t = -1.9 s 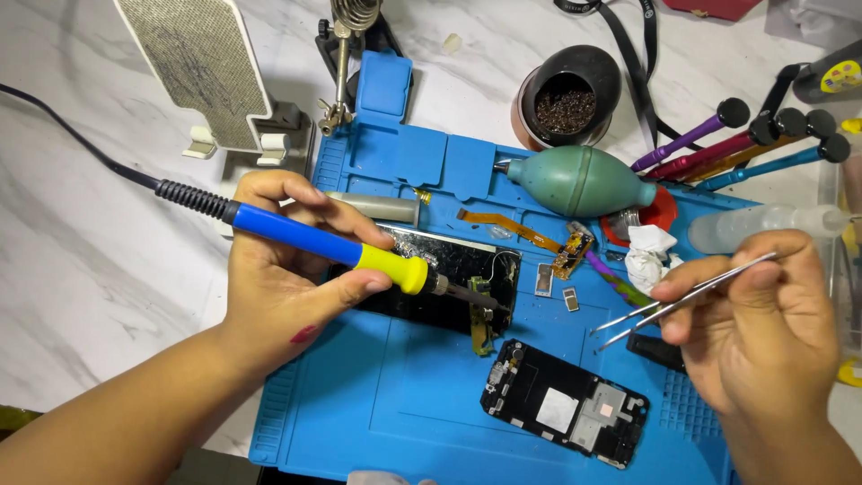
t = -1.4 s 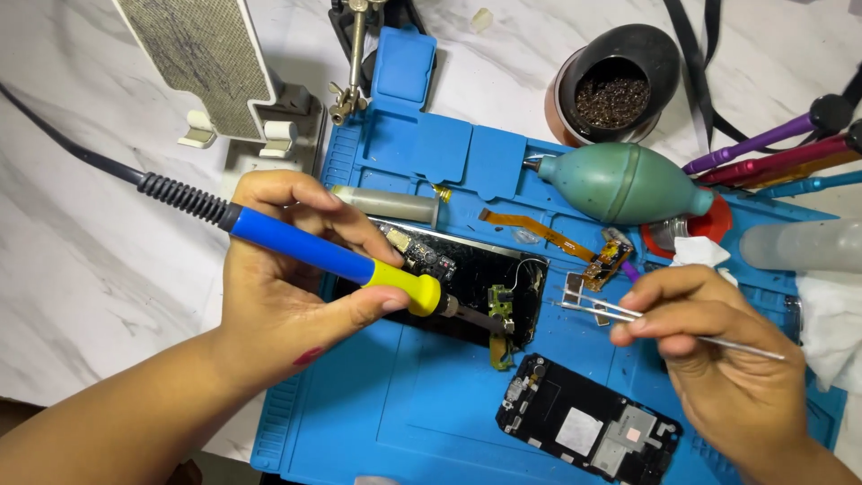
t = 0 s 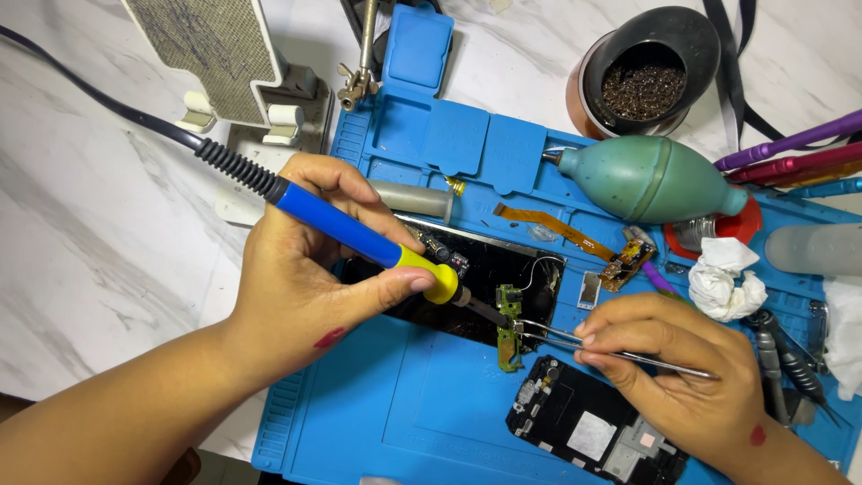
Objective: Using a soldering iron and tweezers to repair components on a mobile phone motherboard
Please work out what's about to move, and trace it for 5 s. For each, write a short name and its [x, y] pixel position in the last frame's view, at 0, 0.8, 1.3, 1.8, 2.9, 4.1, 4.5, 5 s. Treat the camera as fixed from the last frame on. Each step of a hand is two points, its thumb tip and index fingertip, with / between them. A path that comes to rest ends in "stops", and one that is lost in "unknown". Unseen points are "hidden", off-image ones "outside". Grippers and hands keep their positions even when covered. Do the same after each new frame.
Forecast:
blue and yellow soldering iron: [358, 237] [348, 240] [351, 239] [352, 239] [355, 222] [354, 229] [356, 229] [332, 206]
metal tweezers: [617, 353] [616, 356] [615, 357] [615, 357] [614, 355] [612, 358] [614, 358] [629, 399]
left hand: [430, 281]/[369, 203] [422, 287]/[353, 227] [425, 285]/[353, 225] [425, 284]/[353, 225] [418, 257]/[352, 208] [425, 268]/[359, 220] [425, 266]/[359, 218] [383, 237]/[331, 185]
right hand: [584, 358]/[589, 350] [584, 358]/[589, 353] [583, 356]/[587, 355] [582, 358]/[586, 357] [584, 358]/[585, 355] [583, 359]/[583, 355] [583, 359]/[583, 355] [603, 407]/[606, 397]

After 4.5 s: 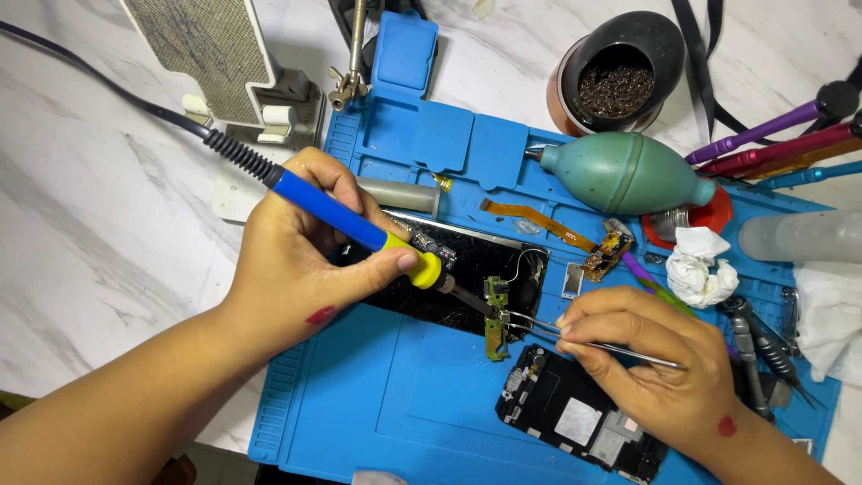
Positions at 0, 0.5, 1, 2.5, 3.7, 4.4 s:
blue and yellow soldering iron: [347, 224] [325, 203] [304, 192] [110, 206] [241, 208] [161, 212]
metal tweezers: [594, 344] [608, 380] outside [290, 255] [561, 376] [609, 356]
flux syringe: [395, 194] [395, 194] [395, 194] [383, 204] [455, 243] [473, 235]
left hand: [413, 259]/[350, 213] [374, 232]/[323, 183] [354, 210]/[318, 179] [152, 222]/[153, 176] [311, 229]/[276, 198] [188, 201]/[169, 193]
right hand: [565, 346]/[566, 342] [584, 390]/[586, 378] [821, 261]/[850, 269] [312, 308]/[307, 295] [535, 368]/[537, 357] [577, 345]/[582, 328]

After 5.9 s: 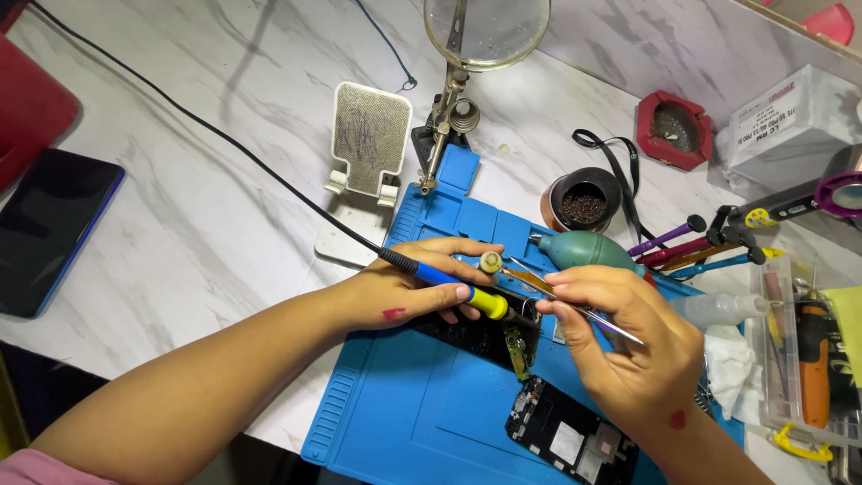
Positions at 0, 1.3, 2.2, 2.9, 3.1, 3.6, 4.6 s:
blue and yellow soldering iron: [450, 283] [444, 279] [446, 279] [449, 282] [448, 281] [451, 266] [437, 269]
metal tweezers: [572, 302] [518, 284] [516, 287] [509, 274] [562, 246] [614, 282] [576, 368]
flux syringe: [490, 264] [491, 266] [492, 267] [491, 268] [492, 269] [493, 236] [540, 232]
left hand: [469, 291]/[496, 283] [468, 288]/[490, 286] [467, 288]/[490, 286] [472, 288]/[493, 291] [472, 285]/[490, 288] [463, 264]/[486, 248] [462, 281]/[466, 281]
right hand: [561, 301]/[558, 293] [532, 275]/[515, 278] [552, 266]/[510, 269] [573, 250]/[536, 286] [556, 247]/[548, 250] [599, 286]/[616, 278] [556, 367]/[576, 361]

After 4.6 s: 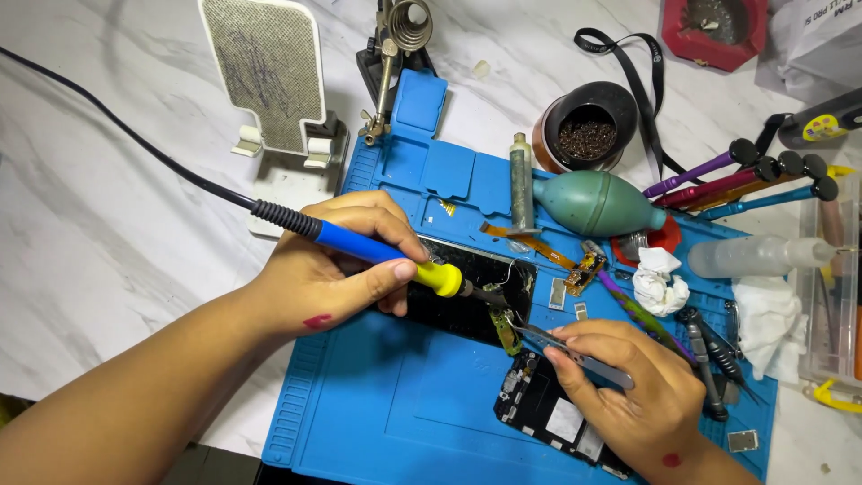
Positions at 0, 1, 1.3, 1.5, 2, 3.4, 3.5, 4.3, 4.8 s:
metal tweezers: [572, 353] [566, 359] [567, 359] [567, 359] [568, 360] [569, 361] [569, 361] [569, 372] [589, 356]
right hand: [548, 351]/[572, 346] [549, 358]/[562, 357] [551, 359]/[563, 357] [551, 359]/[563, 357] [552, 359]/[562, 360] [551, 361]/[562, 362] [550, 360]/[561, 362] [550, 367]/[561, 368] [568, 361]/[576, 349]

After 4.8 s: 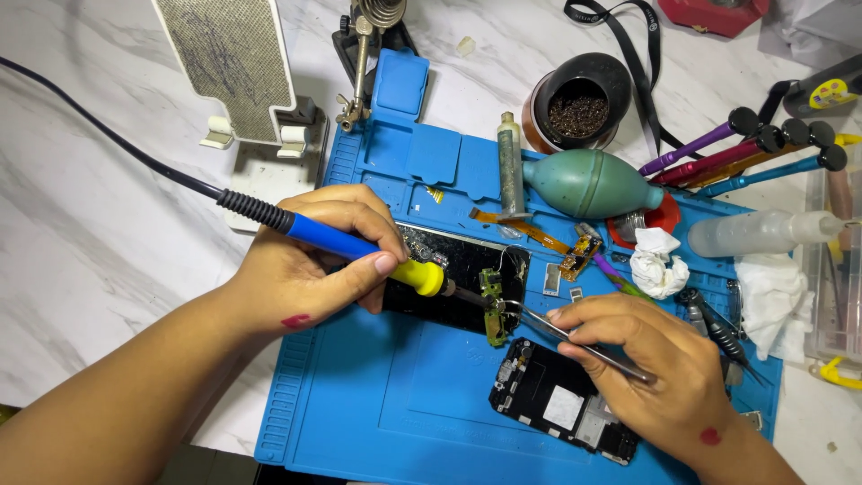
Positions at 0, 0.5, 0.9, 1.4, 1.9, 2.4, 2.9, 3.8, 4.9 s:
blue and yellow soldering iron: [354, 248] [355, 246] [355, 251] [349, 267] [352, 253] [333, 235] [331, 239] [333, 243] [346, 251]
metal tweezers: [582, 344] [577, 315] [574, 317] [573, 321] [575, 321] [581, 319] [642, 265] [613, 249] [599, 258]
thin solder wire: [505, 251] [505, 251] [505, 251] [505, 251] [505, 251] [505, 251] [505, 251] [527, 260] [515, 277]
left hand: [395, 255]/[399, 264] [398, 254]/[401, 263] [400, 255]/[403, 264] [403, 267]/[397, 280] [399, 255]/[398, 268] [374, 232]/[377, 247] [373, 236]/[377, 251] [373, 239]/[377, 253] [393, 257]/[396, 266]
right hand: [560, 349]/[568, 336] [565, 323]/[567, 314] [561, 327]/[563, 317] [562, 327]/[562, 323] [561, 328]/[567, 319] [566, 330]/[577, 317] [606, 317]/[572, 289] [566, 259]/[557, 263] [556, 276]/[548, 281]

